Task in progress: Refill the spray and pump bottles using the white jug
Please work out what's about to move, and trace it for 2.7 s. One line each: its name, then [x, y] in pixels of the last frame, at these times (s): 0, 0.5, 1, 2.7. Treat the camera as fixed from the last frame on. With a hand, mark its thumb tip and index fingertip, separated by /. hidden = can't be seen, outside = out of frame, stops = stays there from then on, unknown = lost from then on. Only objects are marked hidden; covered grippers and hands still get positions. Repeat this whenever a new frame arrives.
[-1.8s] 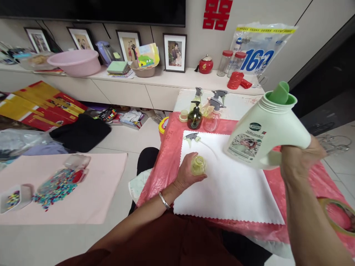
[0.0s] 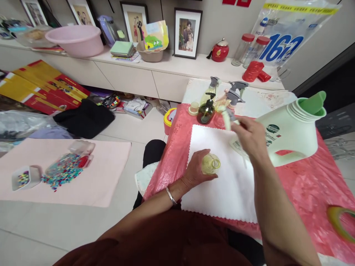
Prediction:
grey and green spray head: [229, 118] [320, 149] hidden [224, 161]
right hand: [230, 123]/[230, 123] [300, 147]/[317, 141] unknown

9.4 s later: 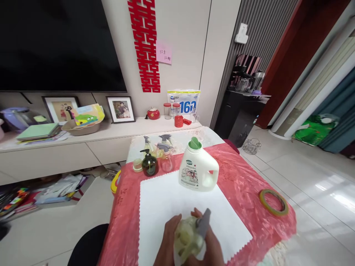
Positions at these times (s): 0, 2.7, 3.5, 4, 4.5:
clear yellow bottle: [185, 238] [212, 151] stops
grey and green spray head: [201, 228] [215, 142] stops
clear pink bottle: [167, 163] [163, 224] [167, 238] [162, 240] [160, 232]
grey and pink spray head: [164, 148] [165, 203] [163, 220] [159, 223] [221, 184]
right hand: [187, 246]/[196, 213] [174, 221]/[176, 201] [158, 232]/[169, 206] [152, 234]/[154, 222] [172, 193]/[178, 178]

